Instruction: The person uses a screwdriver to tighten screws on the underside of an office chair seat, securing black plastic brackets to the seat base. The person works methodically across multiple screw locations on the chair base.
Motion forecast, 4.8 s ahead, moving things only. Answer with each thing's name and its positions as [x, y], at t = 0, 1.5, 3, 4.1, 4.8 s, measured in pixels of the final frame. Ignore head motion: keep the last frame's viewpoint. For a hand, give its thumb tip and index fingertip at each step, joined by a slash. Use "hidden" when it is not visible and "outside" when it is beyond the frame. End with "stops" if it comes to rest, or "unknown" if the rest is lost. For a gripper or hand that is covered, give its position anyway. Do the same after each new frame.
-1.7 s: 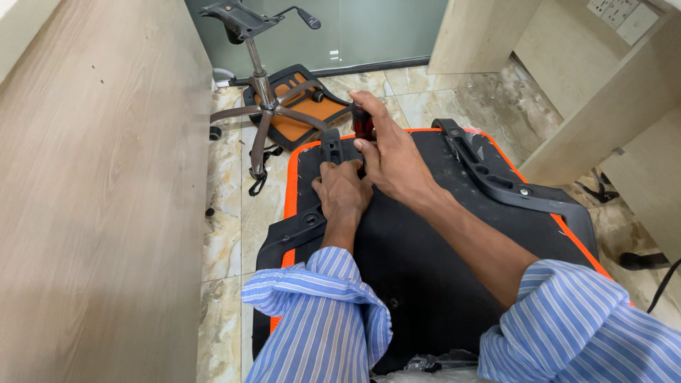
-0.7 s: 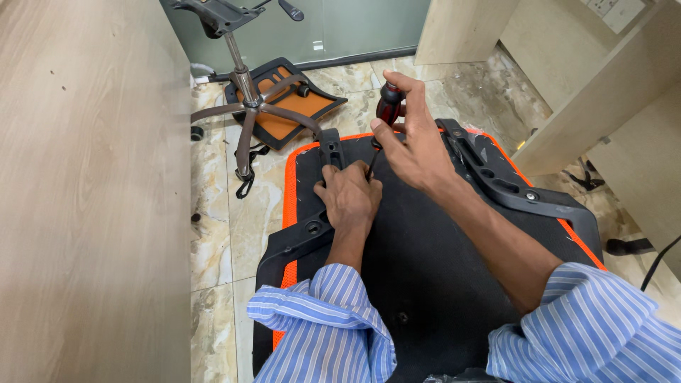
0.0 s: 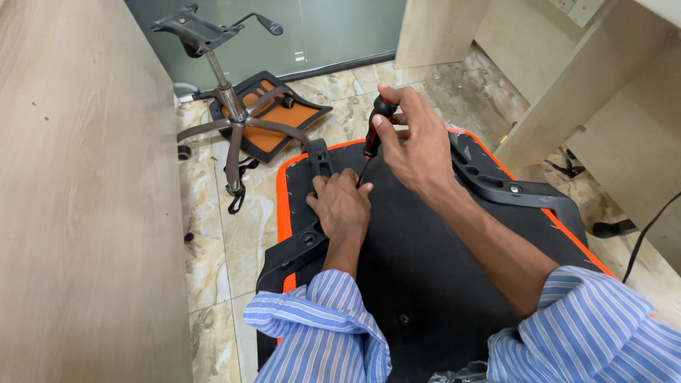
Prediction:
red and black screwdriver: [375, 136] [360, 134] [359, 141] [366, 134] [354, 138]
left hand: [370, 185]/[357, 183] [360, 186]/[351, 181] [361, 187]/[352, 185] [351, 191]/[349, 181] [359, 191]/[350, 176]
right hand: [378, 118]/[382, 87] [348, 135]/[359, 94] [357, 125]/[355, 87] [364, 134]/[371, 85] [352, 118]/[354, 89]

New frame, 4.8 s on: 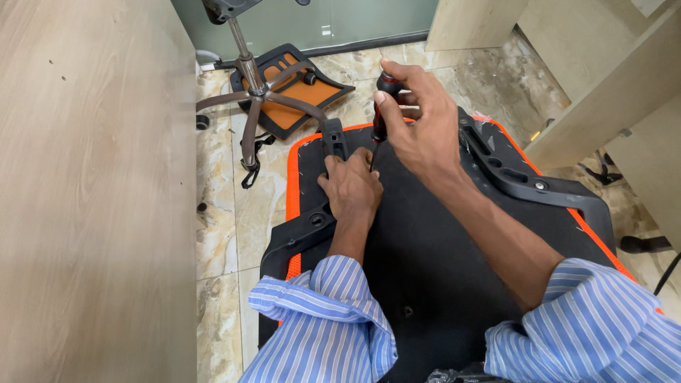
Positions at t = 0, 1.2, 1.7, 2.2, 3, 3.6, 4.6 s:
right hand: [381, 95]/[385, 64] [379, 102]/[384, 75] [380, 95]/[388, 76] [380, 97]/[375, 75] [359, 128]/[367, 83] [380, 95]/[391, 56] [354, 105]/[363, 73]

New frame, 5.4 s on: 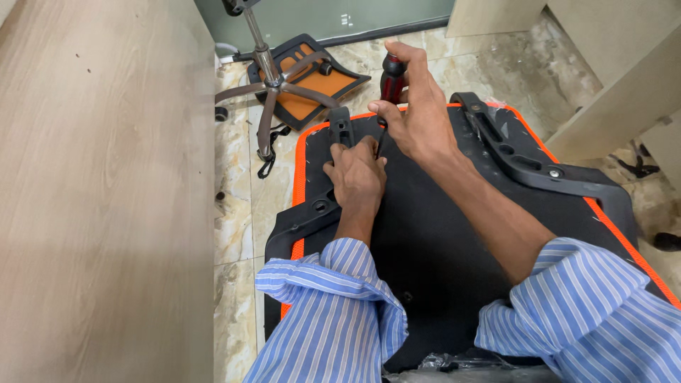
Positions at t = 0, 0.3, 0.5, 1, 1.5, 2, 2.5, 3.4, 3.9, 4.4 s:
left hand: [386, 162]/[376, 150] [383, 161]/[377, 154] [383, 161]/[377, 155] [390, 153]/[378, 151] [388, 152]/[377, 160] [384, 155]/[374, 163] [382, 151]/[377, 160] [418, 143]/[386, 125] [397, 119]/[395, 142] [397, 143]/[389, 133]
right hand: [371, 102]/[392, 42] [380, 106]/[406, 47] [383, 103]/[392, 46] [381, 105]/[393, 42] [383, 105]/[378, 50] [381, 111]/[382, 56] [378, 102]/[393, 48] [376, 112]/[383, 49] [377, 111]/[389, 53] [375, 113]/[394, 51]

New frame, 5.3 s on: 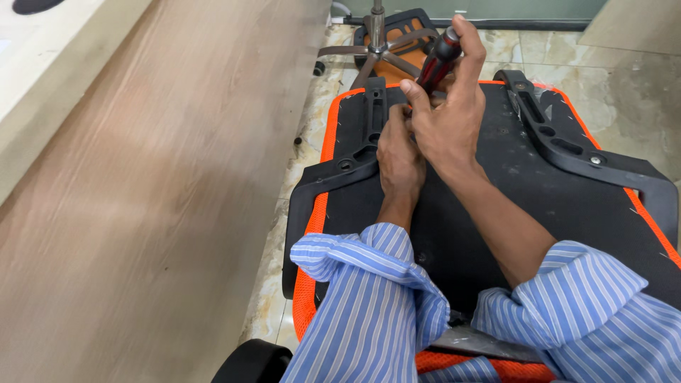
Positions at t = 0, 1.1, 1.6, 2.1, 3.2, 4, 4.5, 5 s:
red and black screwdriver: [434, 70] [297, 84] [228, 90] [228, 96] [234, 105] [394, 97] [441, 118] [487, 105]
black screw: hidden outside hidden hidden hidden hidden [358, 151] [401, 150]
left hand: [421, 126]/[409, 110] [178, 113]/[165, 91] unknown
right hand: [406, 82]/[459, 28] [292, 92]/[365, 24] [238, 95]/[323, 22] [251, 94]/[330, 37] [259, 106]/[328, 45] [413, 92]/[473, 61] [452, 110]/[519, 72] [493, 97]/[584, 44]

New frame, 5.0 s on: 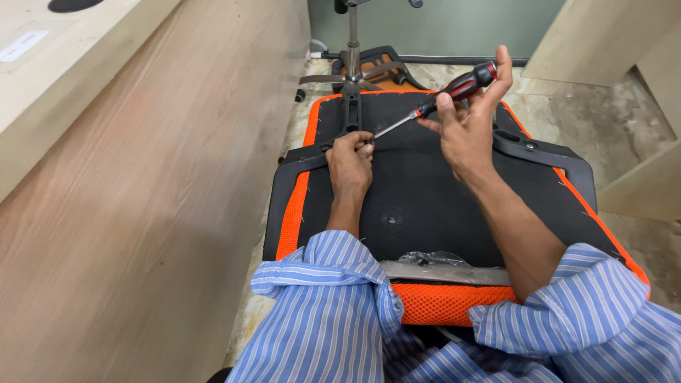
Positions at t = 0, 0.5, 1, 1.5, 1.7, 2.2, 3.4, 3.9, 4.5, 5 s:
red and black screwdriver: [436, 102] [465, 101] [482, 99] [492, 137] [487, 141] [545, 96] [596, 101] [577, 76] [576, 64] [564, 60]
black screw: [368, 141] [397, 140] [407, 144] [424, 145] [420, 150] [459, 128] [514, 117] stops
left hand: [371, 147]/[372, 136] [394, 146]/[400, 136] [406, 150]/[411, 141] [423, 150]/[426, 146] [418, 155]/[421, 148] [458, 138]/[460, 126] [509, 128]/[512, 120] [509, 129]/[514, 120] [515, 127]/[514, 124] [515, 127]/[515, 124]
right hand: [440, 96]/[504, 55] [469, 94]/[537, 48] [479, 90]/[540, 57] [508, 127]/[556, 122] [502, 131]/[548, 124] [550, 93]/[627, 66] [594, 105]/[679, 81] [569, 85]/[636, 35] [556, 70]/[628, 24] [556, 62]/[606, 16]

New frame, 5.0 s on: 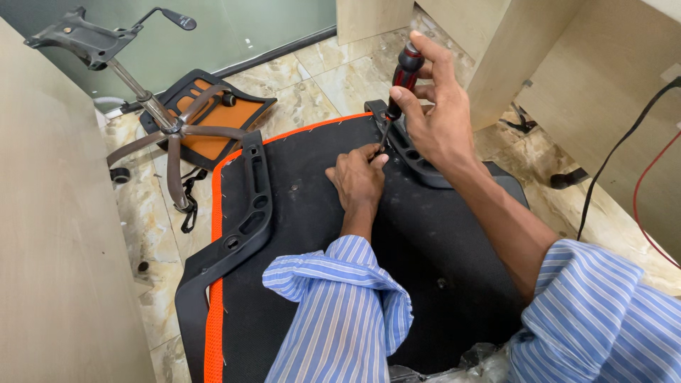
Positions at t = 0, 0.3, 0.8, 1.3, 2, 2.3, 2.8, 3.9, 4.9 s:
red and black screwdriver: [401, 90] [399, 86] [401, 87] [395, 92] [398, 93] [399, 90] [391, 93] [388, 95] [386, 97]
right hand: [395, 94]/[419, 37] [396, 93]/[420, 38] [391, 88]/[414, 39] [383, 88]/[400, 34] [413, 69]/[416, 26] [409, 69]/[420, 38] [404, 61]/[403, 44] [394, 78]/[400, 43] [381, 87]/[390, 41]

